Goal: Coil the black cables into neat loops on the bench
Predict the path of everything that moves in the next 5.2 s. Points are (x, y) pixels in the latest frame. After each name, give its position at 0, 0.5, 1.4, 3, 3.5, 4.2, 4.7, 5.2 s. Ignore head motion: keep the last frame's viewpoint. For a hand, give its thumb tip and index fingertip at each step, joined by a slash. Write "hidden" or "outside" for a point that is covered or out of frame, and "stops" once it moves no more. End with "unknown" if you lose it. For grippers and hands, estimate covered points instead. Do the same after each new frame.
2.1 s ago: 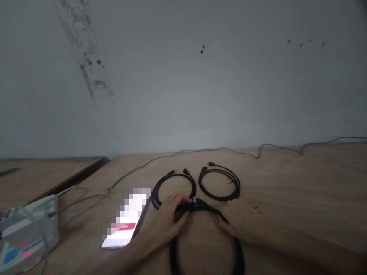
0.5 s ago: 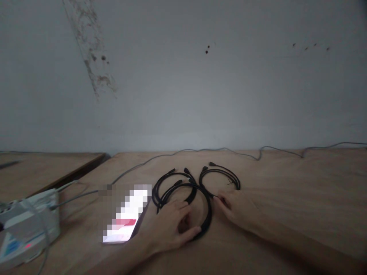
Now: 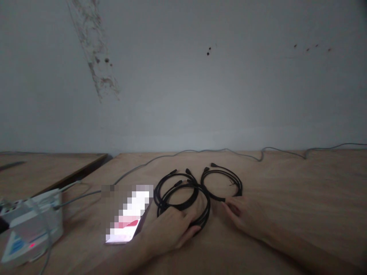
thick black coiled cable: (184, 208) (183, 203) (183, 194) (178, 188) stops
black coiled cable: (221, 184) (221, 184) (221, 184) (222, 184) (221, 184) (216, 200) (216, 206) (217, 207)
right hand: (225, 204)/(229, 213) (226, 202)/(229, 211) (223, 208)/(231, 218) (240, 206)/(242, 210) (223, 198)/(224, 199) (221, 222)/(217, 222) (246, 216)/(240, 210) (247, 204)/(243, 206)

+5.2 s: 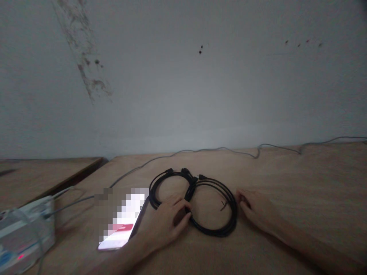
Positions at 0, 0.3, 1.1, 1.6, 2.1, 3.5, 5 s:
right hand: (243, 202)/(240, 204) (243, 199)/(239, 201) (231, 217)/(223, 217) (232, 218)/(224, 218) stops

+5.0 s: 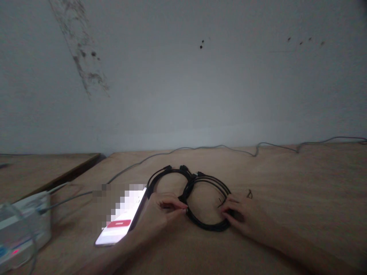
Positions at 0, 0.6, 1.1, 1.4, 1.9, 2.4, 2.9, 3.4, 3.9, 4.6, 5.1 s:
thin black twist tie: (187, 209) (188, 208) (188, 208) (194, 207) (194, 205) (195, 208) (200, 208) (199, 207) (201, 213) (216, 190) (232, 188)
left hand: (186, 209)/(186, 211) (190, 209)/(186, 210) (189, 210)/(184, 210) (187, 207)/(183, 210) (187, 208)/(187, 211) (184, 204)/(187, 206) (188, 213)/(189, 216) (192, 208)/(189, 212) (194, 212)/(189, 216) (190, 213)/(192, 203) (192, 225)/(192, 216)
right hand: (228, 214)/(222, 217) (200, 216)/(197, 215) (198, 211)/(197, 215) (204, 207)/(208, 215) (207, 205)/(204, 210) (204, 212)/(201, 216) (211, 207)/(210, 212) (210, 207)/(209, 211) (215, 212)/(214, 219) (227, 195)/(224, 200) (236, 192)/(241, 202)

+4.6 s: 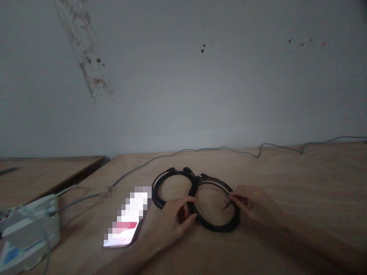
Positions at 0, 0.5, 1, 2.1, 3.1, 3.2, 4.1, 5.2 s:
black coiled cable: (216, 204) (215, 206) (208, 214) (204, 208) stops
thin black twist tie: (221, 192) (236, 190) (239, 195) hidden hidden hidden hidden hidden
thin black twist tie: (227, 205) (227, 205) (227, 205) (221, 199) (224, 197) (224, 197) (230, 200) (230, 199)
left hand: (195, 215)/(197, 204) (197, 227)/(197, 218) (201, 250)/(185, 224) (202, 239)/(185, 222) (201, 235)/(185, 222) (201, 235)/(185, 222) stops
right hand: (232, 197)/(229, 202) (241, 194)/(245, 204) (243, 199)/(252, 206) (221, 197)/(223, 201) (226, 199)/(223, 199) (225, 198)/(222, 198) (231, 195)/(238, 206) (231, 199)/(236, 207)

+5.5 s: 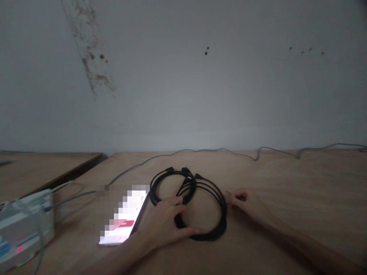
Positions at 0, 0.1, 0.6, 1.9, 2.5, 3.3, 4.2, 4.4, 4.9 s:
thin black twist tie: (228, 199) (228, 199) (229, 199) (227, 196) (225, 197) (218, 202) (222, 200) stops
left hand: (198, 233)/(183, 222) (198, 233)/(183, 222) (197, 233)/(183, 220) (198, 232)/(185, 219) (198, 232)/(185, 219) (198, 231)/(185, 218) (197, 231)/(184, 220) (198, 230)/(183, 219) (202, 221)/(191, 229)
right hand: (228, 198)/(231, 210) (227, 197)/(230, 210) (230, 189)/(233, 203) (225, 198)/(229, 208) (223, 198)/(226, 208) (225, 206)/(215, 204) (228, 204)/(223, 205) (229, 203)/(223, 203) (229, 208)/(224, 208)

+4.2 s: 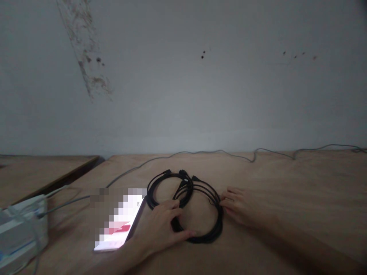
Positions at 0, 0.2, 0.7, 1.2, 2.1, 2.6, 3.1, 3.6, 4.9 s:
thin black twist tie: (218, 202) (218, 202) (220, 200) (226, 193) (201, 209) (205, 205) (206, 208) (208, 213) (207, 211)
left hand: (193, 235)/(181, 223) (194, 233)/(179, 222) (199, 224)/(187, 233) (197, 225)/(187, 232) (197, 214)/(194, 217) (193, 210)/(194, 211) (196, 210)/(193, 214) (192, 210)/(193, 216) (190, 206)/(189, 215)
right hand: (225, 207)/(219, 207) (225, 206)/(219, 206) (226, 210)/(220, 211) (229, 195)/(225, 197) (206, 212)/(204, 215) (219, 205)/(213, 206) (225, 208)/(217, 206) (221, 211)/(220, 218) (221, 208)/(222, 216)

